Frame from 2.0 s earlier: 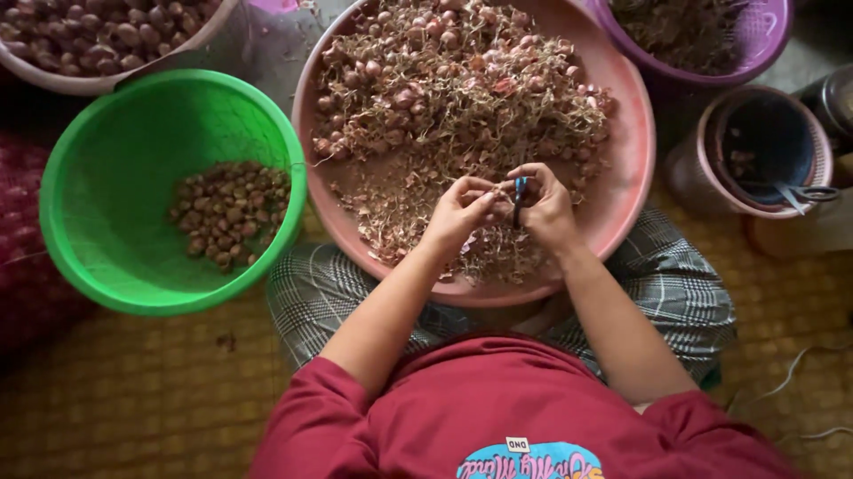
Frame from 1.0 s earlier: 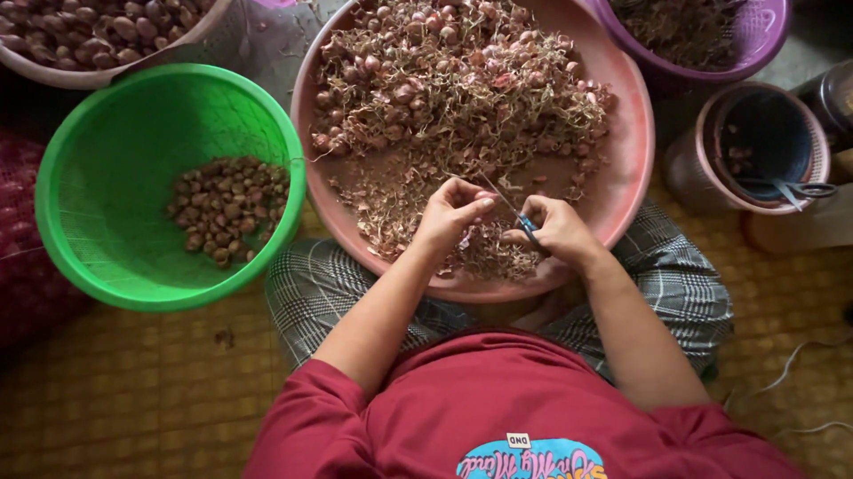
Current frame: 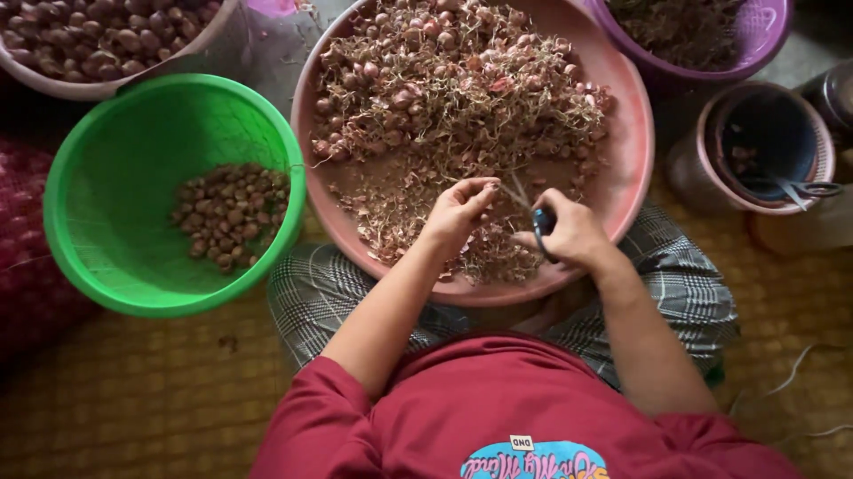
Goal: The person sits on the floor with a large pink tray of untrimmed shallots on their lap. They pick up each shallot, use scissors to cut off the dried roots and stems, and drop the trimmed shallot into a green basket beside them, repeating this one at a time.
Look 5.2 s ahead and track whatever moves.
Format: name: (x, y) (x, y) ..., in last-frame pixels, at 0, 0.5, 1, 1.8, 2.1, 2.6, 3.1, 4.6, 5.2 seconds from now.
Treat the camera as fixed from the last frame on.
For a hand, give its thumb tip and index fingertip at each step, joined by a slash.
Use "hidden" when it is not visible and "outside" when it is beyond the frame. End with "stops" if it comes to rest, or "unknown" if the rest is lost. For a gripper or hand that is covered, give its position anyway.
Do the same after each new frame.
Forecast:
blue-handled scissors: (536, 213) (531, 213) (539, 193) (565, 202) (551, 191) (528, 198) (551, 187) (540, 198) (547, 202)
small pink shallot: (489, 188) (495, 195) (483, 209) hidden hidden hidden hidden hidden hidden
left hand: (487, 190)/(495, 183) (490, 193)/(497, 189) (501, 203)/(504, 200) (487, 196)/(489, 200) (496, 199)/(490, 209) (494, 202)/(497, 197) (501, 208)/(505, 203) (498, 200)/(499, 193) (498, 205)/(501, 188)
right hand: (516, 238)/(541, 209) (510, 231)/(525, 215) (516, 204)/(532, 182) (543, 214)/(555, 195) (547, 202)/(554, 174) (524, 204)/(526, 182) (534, 203)/(549, 178) (512, 221)/(528, 195) (522, 213)/(535, 191)

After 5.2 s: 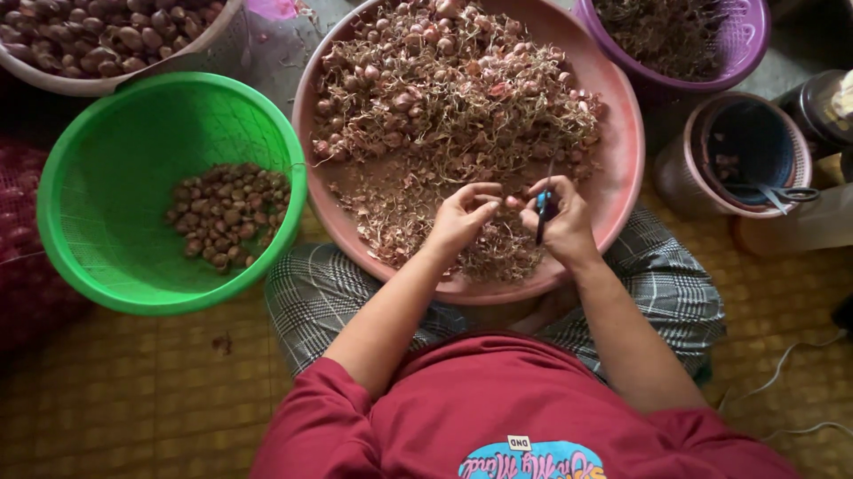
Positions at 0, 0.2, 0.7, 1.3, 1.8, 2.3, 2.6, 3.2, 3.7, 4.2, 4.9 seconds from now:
blue-handled scissors: (544, 202) (533, 204) (547, 177) (518, 179) (516, 187) (509, 222) (508, 225) (523, 192) (545, 192) (521, 208) (510, 219)
small reddish shallot: (513, 202) (513, 213) (445, 183) hidden hidden hidden hidden hidden hidden hidden hidden
small shallot with dry stem: hidden hidden hidden (490, 189) (490, 201) (469, 192) (477, 202) hidden hidden hidden hidden
left hand: (496, 206)/(499, 189) (505, 217)/(513, 208) (458, 181)/(458, 186) (402, 170)/(394, 154) (479, 202)/(483, 198) (468, 193)/(469, 184) (477, 200)/(481, 194) (487, 217)/(488, 204) (482, 211)/(489, 203) (472, 203)/(477, 184) (474, 203)/(470, 194)
right hand: (520, 213)/(533, 192) (515, 221)/(525, 198) (538, 191)/(549, 165) (492, 195)/(506, 172) (494, 196)/(502, 178) (488, 241)/(507, 223) (488, 237)/(501, 231) (498, 209)/(507, 186) (528, 205)/(539, 176) (501, 232)/(521, 202) (491, 246)/(516, 218)

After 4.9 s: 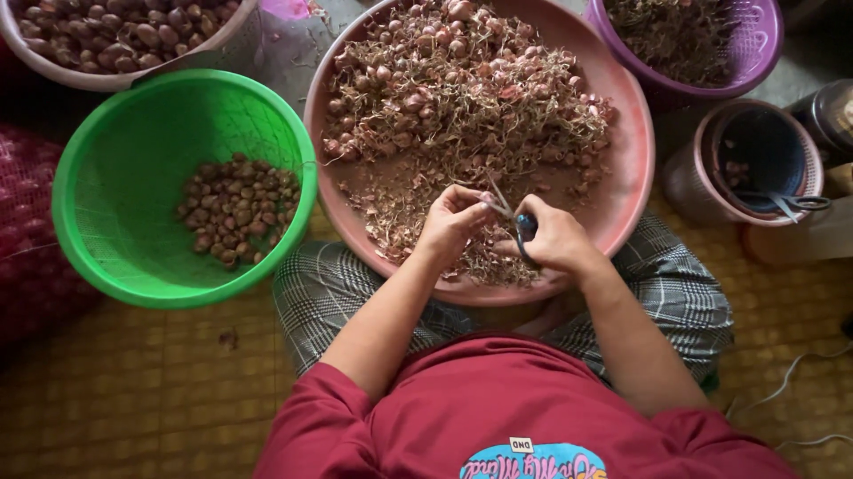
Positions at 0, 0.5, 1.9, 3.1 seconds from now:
blue-handled scissors: (518, 221) (575, 190) (520, 230) (600, 176)
right hand: (499, 248)/(525, 221) (538, 199)/(559, 178) (503, 249)/(518, 235) (570, 185)/(594, 160)

